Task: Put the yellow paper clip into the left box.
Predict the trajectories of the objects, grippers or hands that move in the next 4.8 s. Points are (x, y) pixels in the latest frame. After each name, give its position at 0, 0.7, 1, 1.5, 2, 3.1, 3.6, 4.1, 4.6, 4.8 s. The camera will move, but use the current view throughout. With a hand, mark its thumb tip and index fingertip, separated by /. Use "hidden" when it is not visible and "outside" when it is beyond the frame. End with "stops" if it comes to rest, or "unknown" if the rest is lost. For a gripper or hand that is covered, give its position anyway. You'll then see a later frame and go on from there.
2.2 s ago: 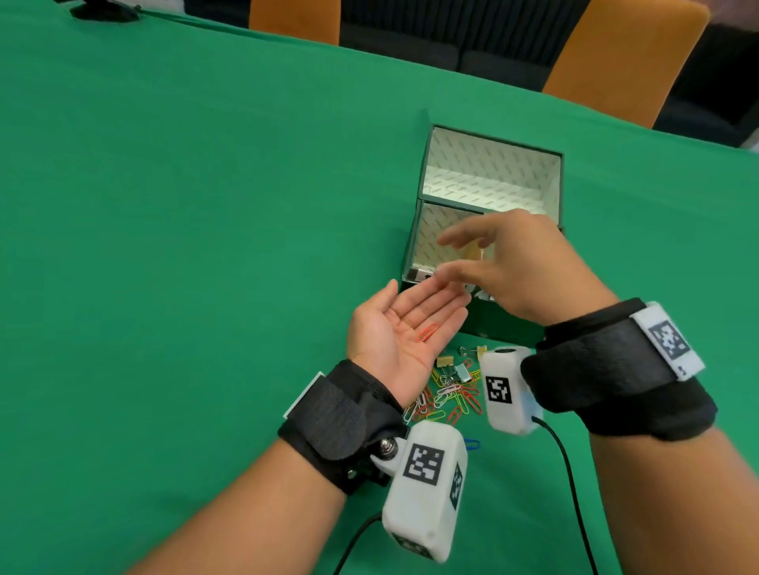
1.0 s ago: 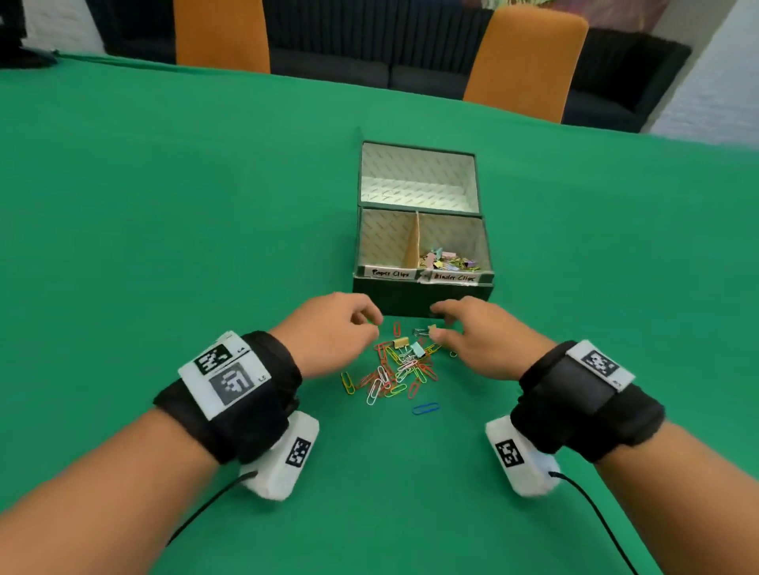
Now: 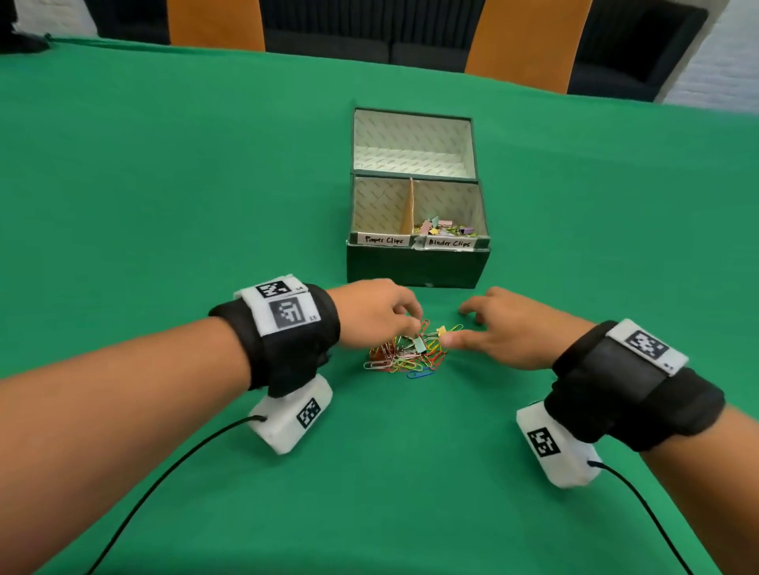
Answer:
bunch of colored paper clips: (406, 354) (401, 350) (397, 337) (383, 330) (367, 323) (326, 300) stops
yellow paper clip: hidden hidden hidden hidden hidden hidden hidden hidden (403, 323) (401, 282)
light blue binder clip: (419, 345) (414, 351) hidden hidden hidden (346, 290) stops
gold binder clip: hidden (401, 337) (395, 329) (384, 316) (373, 302) (330, 281) stops
left hand: (424, 323)/(421, 315) (380, 369)/(386, 337) (387, 352)/(395, 322) (382, 266)/(400, 269) (375, 283)/(405, 280) (332, 268)/(365, 262) stops
right hand: (436, 342)/(460, 313) (390, 392)/(418, 327) (385, 358)/(395, 337) (410, 299)/(412, 285) (370, 322)/(362, 271) (421, 318)/(423, 316) (378, 219)/(383, 221) (392, 369)/(402, 322) (418, 325)/(414, 324) (415, 288)/(412, 289)

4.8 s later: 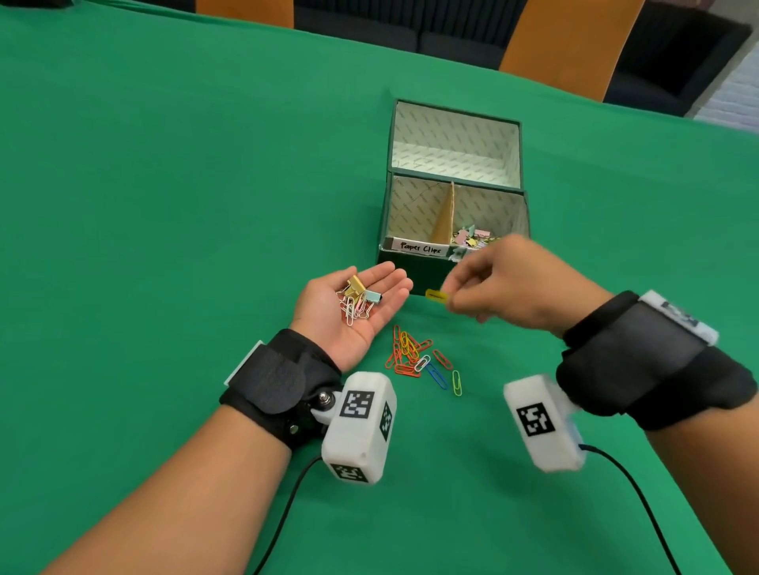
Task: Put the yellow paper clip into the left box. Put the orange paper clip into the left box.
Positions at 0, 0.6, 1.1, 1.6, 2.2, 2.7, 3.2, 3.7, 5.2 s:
bunch of colored paper clips: (355, 308) (351, 305) (351, 309) (352, 308) (345, 307) (338, 299) (339, 304) (339, 305) (331, 297)
yellow paper clip: (408, 346) (408, 346) (408, 346) (408, 346) (408, 346) (408, 346) (413, 344) (427, 221) hidden
orange paper clip: hidden hidden hidden hidden hidden hidden (394, 367) (394, 367) (425, 341)
light green paper clip: (457, 383) (457, 383) (449, 366) hidden hidden hidden hidden hidden hidden
light blue binder clip: (372, 296) (370, 294) (370, 298) (371, 298) (364, 296) (357, 287) (357, 293) (356, 294) (347, 287)
gold binder clip: (356, 285) (354, 282) (355, 285) (356, 285) (349, 284) (340, 275) (341, 281) (341, 282) (332, 275)
yellow binder clip: (351, 292) (348, 289) (349, 293) (350, 293) (343, 291) (336, 284) (336, 288) (335, 290) (327, 282)
left hand: (359, 269)/(396, 268) (356, 266)/(393, 265) (357, 268)/(395, 270) (358, 267)/(394, 270) (352, 266)/(389, 266) (343, 257)/(379, 258) (343, 262)/(380, 264) (342, 264)/(380, 264) (331, 257)/(368, 256)
right hand: (452, 303)/(449, 304) (408, 254)/(430, 261) (460, 358)/(449, 347) (434, 372)/(417, 368) (420, 215)/(415, 213) (405, 379)/(401, 337) (427, 352)/(421, 343) (432, 239)/(437, 229) (439, 345)/(435, 346)

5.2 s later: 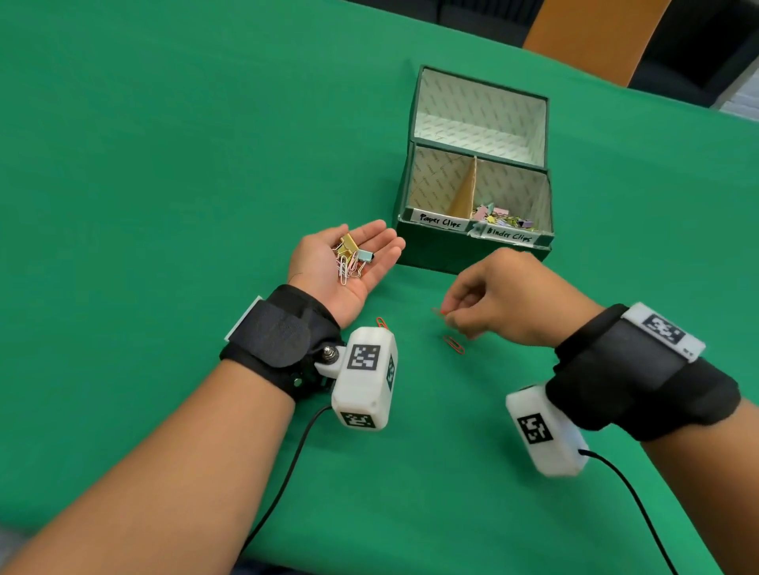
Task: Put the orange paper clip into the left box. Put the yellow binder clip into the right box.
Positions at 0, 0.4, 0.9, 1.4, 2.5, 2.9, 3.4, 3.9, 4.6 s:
bunch of colored paper clips: (347, 266) (347, 268) (349, 266) (347, 266) (349, 268) (351, 270) (352, 270) (359, 272) (368, 275)
orange paper clip: (440, 313) (439, 168) hidden hidden hidden hidden hidden hidden hidden
orange paper clip: (454, 345) (454, 345) (454, 345) (454, 345) (454, 345) (454, 345) (466, 325) hidden hidden
light blue binder clip: (364, 256) (364, 255) (366, 254) (365, 256) (366, 257) (366, 258) (369, 259) (377, 261) (389, 261)
gold binder clip: (350, 243) (349, 243) (350, 242) (350, 244) (351, 245) (354, 247) (355, 245) (361, 248) (370, 249)
yellow binder clip: (344, 250) (342, 250) (344, 249) (344, 251) (345, 252) (347, 254) (349, 252) (355, 256) (364, 258)
left hand: (350, 225)/(387, 226) (350, 224)/(387, 224) (351, 223)/(388, 224) (352, 225)/(388, 227) (351, 226)/(389, 227) (354, 227)/(391, 229) (356, 226)/(394, 229) (364, 230)/(401, 232) (368, 236)/(413, 233)
right hand: (454, 319)/(450, 319) (441, 171)/(439, 171) (430, 301)/(440, 294) (389, 320)/(395, 303) (454, 287)/(439, 288) (441, 176)/(436, 172) (444, 316)/(448, 303) (449, 245)/(435, 247) (378, 268)/(376, 259)

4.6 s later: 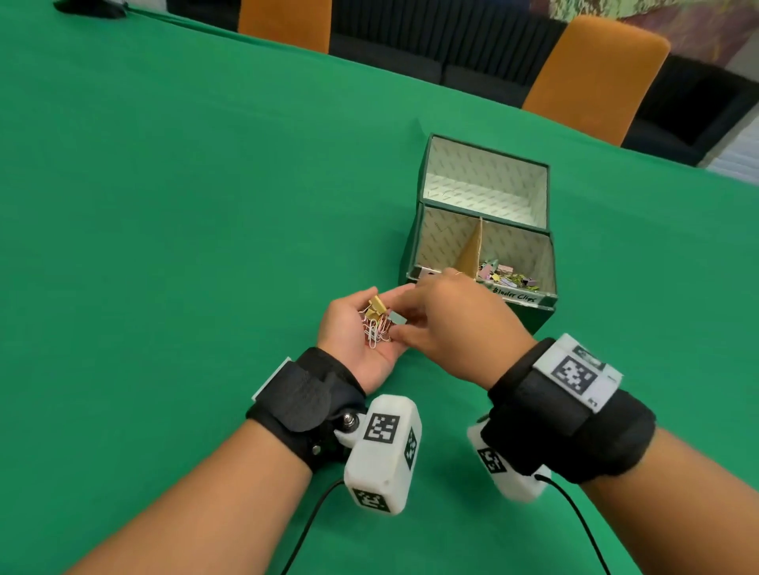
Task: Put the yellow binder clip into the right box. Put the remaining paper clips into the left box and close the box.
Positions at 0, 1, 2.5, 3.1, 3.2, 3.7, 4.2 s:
bunch of colored paper clips: (375, 330) (383, 335) (385, 340) (392, 347) (393, 342) (389, 339) hidden
yellow binder clip: (371, 313) (375, 318) (377, 322) (399, 308) (411, 289) hidden hidden
left hand: (376, 291)/(420, 291) (386, 293)/(426, 296) (385, 294)/(427, 296) (389, 292)/(427, 293) (389, 291)/(428, 296) (389, 287)/(421, 294) (496, 201)/(484, 224)
right hand: (385, 326)/(383, 315) (490, 262)/(502, 269) (433, 276)/(429, 276) (391, 314)/(399, 308) (405, 297)/(413, 294) (499, 258)/(509, 264) (533, 295)/(548, 267)

